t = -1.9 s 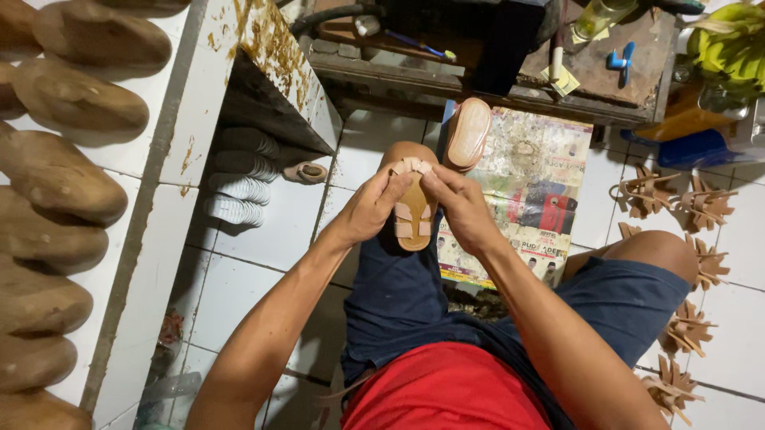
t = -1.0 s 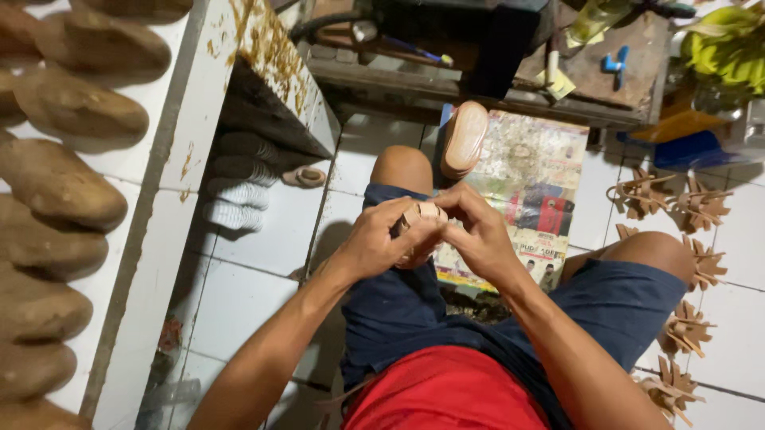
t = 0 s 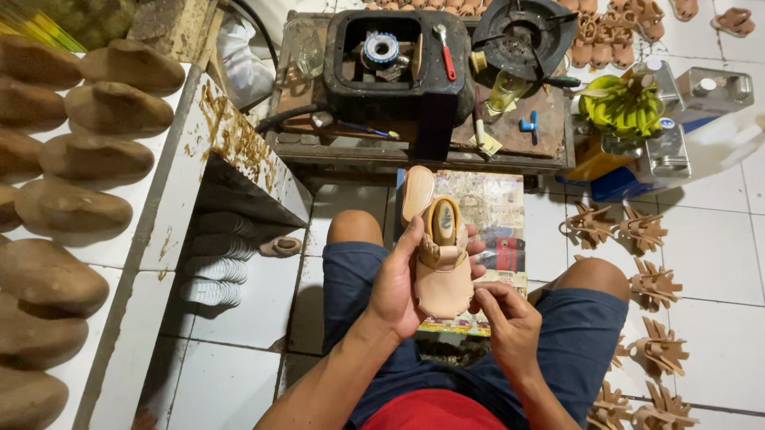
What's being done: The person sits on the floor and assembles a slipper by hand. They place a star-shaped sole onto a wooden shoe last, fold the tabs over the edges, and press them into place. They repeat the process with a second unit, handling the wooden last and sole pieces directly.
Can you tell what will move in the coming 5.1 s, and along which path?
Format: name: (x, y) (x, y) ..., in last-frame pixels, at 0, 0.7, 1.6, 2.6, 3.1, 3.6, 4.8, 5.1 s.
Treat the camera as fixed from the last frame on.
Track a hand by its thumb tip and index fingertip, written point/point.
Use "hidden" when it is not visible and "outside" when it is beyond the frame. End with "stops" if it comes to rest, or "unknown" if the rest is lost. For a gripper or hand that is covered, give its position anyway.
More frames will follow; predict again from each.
tan slipper on wooden last: (443, 260) (451, 323) (481, 317) (446, 280) (457, 307) (463, 340) (466, 330) (461, 323)
left hand: (414, 217)/(464, 223) (437, 278)/(460, 262) (473, 341)/(462, 300) (436, 270)/(436, 231) (405, 243)/(466, 260) (386, 260)/(443, 288) (444, 297)/(458, 275) (438, 289)/(455, 270)
right hand: (482, 295)/(476, 291) (472, 266)/(456, 263) (492, 289)/(457, 287) (477, 329)/(483, 290) (464, 340)/(492, 308) (491, 356)/(502, 306) (488, 298)/(467, 274) (491, 292)/(464, 269)

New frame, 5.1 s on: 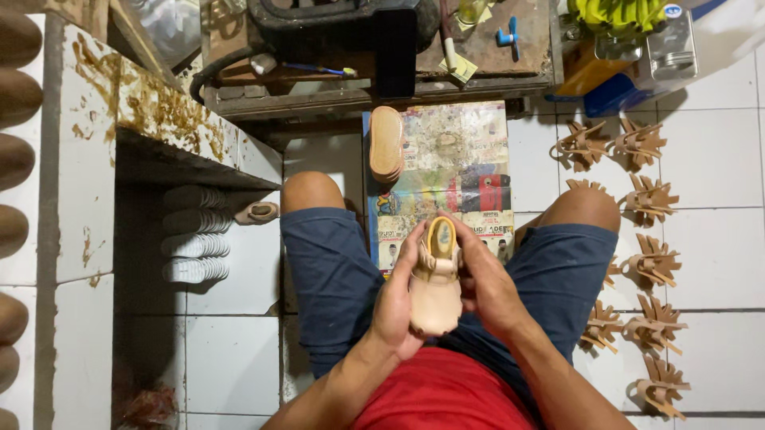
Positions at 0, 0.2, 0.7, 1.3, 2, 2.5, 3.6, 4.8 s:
tan slipper on wooden last: (436, 277) (433, 267) (432, 265) (438, 259) (446, 297) (450, 298) (269, 257) (254, 232)
left hand: (406, 246)/(427, 220) (397, 232)/(433, 214) (411, 245)/(419, 216) (442, 293)/(394, 218) (438, 312)/(435, 262) (437, 312)/(422, 254) (232, 240)/(234, 241) (304, 262)/(309, 263)
right hand: (465, 241)/(435, 218) (473, 242)/(465, 213) (451, 286)/(453, 267) (460, 279)/(450, 255) (448, 307)/(458, 265) (449, 281)/(455, 262) (439, 215)/(439, 207) (338, 240)/(335, 240)

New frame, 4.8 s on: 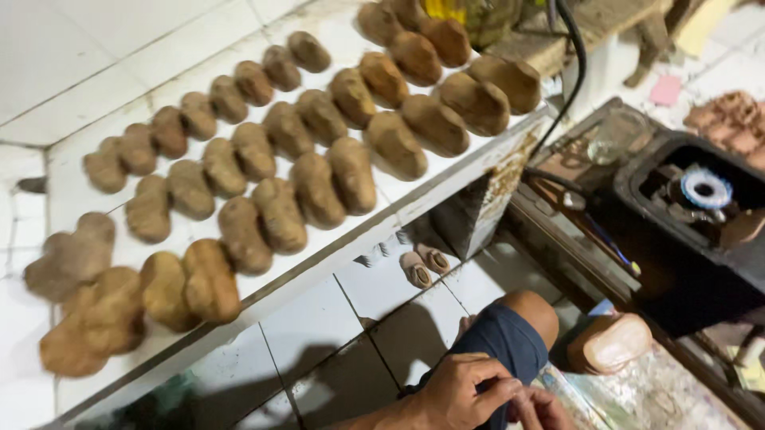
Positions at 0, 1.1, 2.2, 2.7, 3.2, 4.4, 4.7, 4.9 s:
wooden shoe last: (105, 170) (115, 109) outside outside outside outside outside outside
wooden shoe last: (132, 149) (123, 91) outside outside stops
tan oval sole: (619, 342) (619, 342) (619, 342) (627, 344) (734, 389) (764, 225) (761, 233) (761, 233)
tan oval sole: hidden hidden (762, 228) (762, 228) (762, 228) (588, 297) (591, 296) (589, 329)
left hand: (517, 378)/(511, 379) (122, 74)/(121, 90) (653, 414)/(668, 404) (636, 341)/(673, 315) outside (609, 271)/(613, 268) (612, 279)/(611, 261) (610, 320)/(608, 294)
right hand: (515, 374)/(511, 370) (510, 352)/(521, 337) outside outside (716, 398)/(683, 394) (749, 213)/outside (661, 374)/(679, 378) outside

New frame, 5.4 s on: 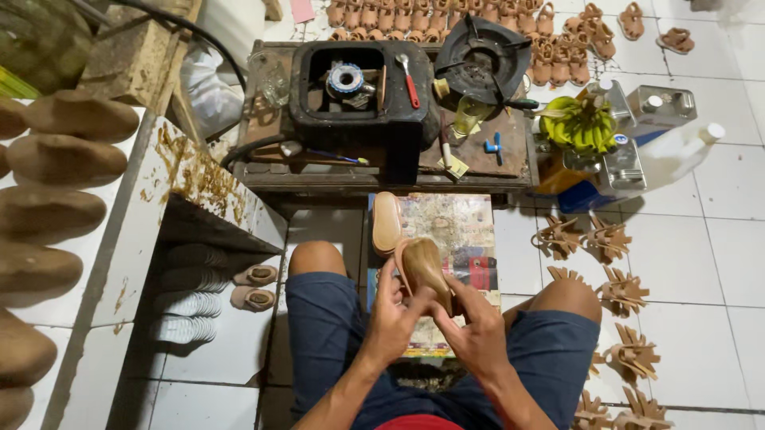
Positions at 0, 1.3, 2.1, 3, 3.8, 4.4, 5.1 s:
wooden shoe last: (426, 274) (494, 303) outside (519, 387) (435, 323) (467, 265) (455, 274)
tan oval sole: (403, 265) (467, 264) (517, 396) (497, 396) (433, 304) (435, 278) (439, 240)
star-shaped tan leather upper: hidden hidden outside (682, 339) (453, 225) stops
star-shaped tan leather upper: hidden (587, 423) (587, 423) (660, 337) (455, 226) (532, 208) (490, 288)
left hand: (428, 295)/(404, 253) (511, 357)/(481, 264) outside/(533, 392) (500, 413)/(486, 338) (444, 359)/(433, 294) (473, 293)/(488, 248) (473, 314)/(435, 235)
right hand: (435, 306)/(448, 274) (490, 346)/(513, 317) (587, 404)/(606, 405) (695, 371)/(698, 360) (438, 238)/(445, 219) (534, 192)/(532, 197) (459, 312)/(483, 283)

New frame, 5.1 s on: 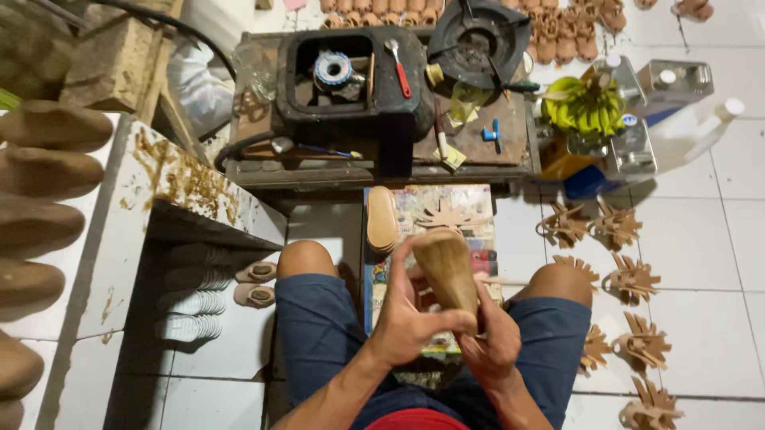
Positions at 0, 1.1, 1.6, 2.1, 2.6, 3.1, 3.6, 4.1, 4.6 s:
wooden shoe last: (447, 277) (514, 419) (513, 412) (470, 293) (473, 295) (416, 280) (408, 274) (404, 303) (410, 361)
tan oval sole: (435, 236) (526, 369) (523, 363) (459, 246) (457, 246) (446, 265) (435, 282) (426, 297) (432, 332)
star-shaped tan leather upper: (493, 283) hidden hidden (512, 287) (515, 285) (529, 299) (430, 295) (469, 320) (472, 316)
left hand: (467, 320)/(427, 235) outside/(531, 356) outside/(521, 356) (501, 357)/(447, 252) (500, 347)/(449, 247) (432, 295)/(402, 243) (424, 310)/(397, 262) (407, 321)/(392, 264) (388, 387)/(401, 296)
right hand: (457, 313)/(480, 282) (573, 405)/(481, 372) (567, 387)/(481, 356) (473, 330)/(508, 303) (475, 327)/(509, 302) (547, 319)/(544, 324) (451, 354)/(459, 345) (484, 338)/(478, 336) (493, 341)/(495, 336)

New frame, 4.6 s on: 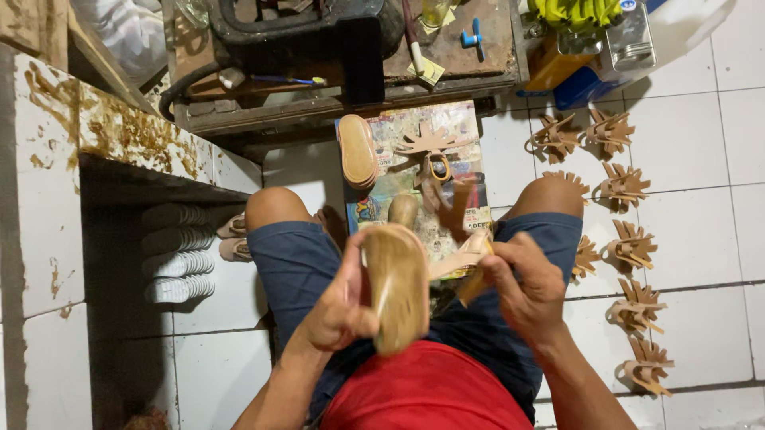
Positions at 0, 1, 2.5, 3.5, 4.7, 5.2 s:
wooden shoe last: (396, 289) (423, 256) (415, 344) (450, 372) (425, 354) (397, 319)
star-shaped tan leather upper: (460, 239) (403, 216) (420, 309) (457, 339) (429, 319) (405, 283)
left hand: (372, 317)/(381, 225) (427, 265)/(424, 235) (427, 370)/(430, 293) (446, 400)/(456, 322) (432, 386)/(429, 324) (413, 339)/(403, 262)
right hand: (482, 259)/(484, 253) (427, 274)/(440, 262) (436, 314)/(448, 286) (457, 294)/(447, 294) (453, 289)/(418, 267) (435, 289)/(433, 277)

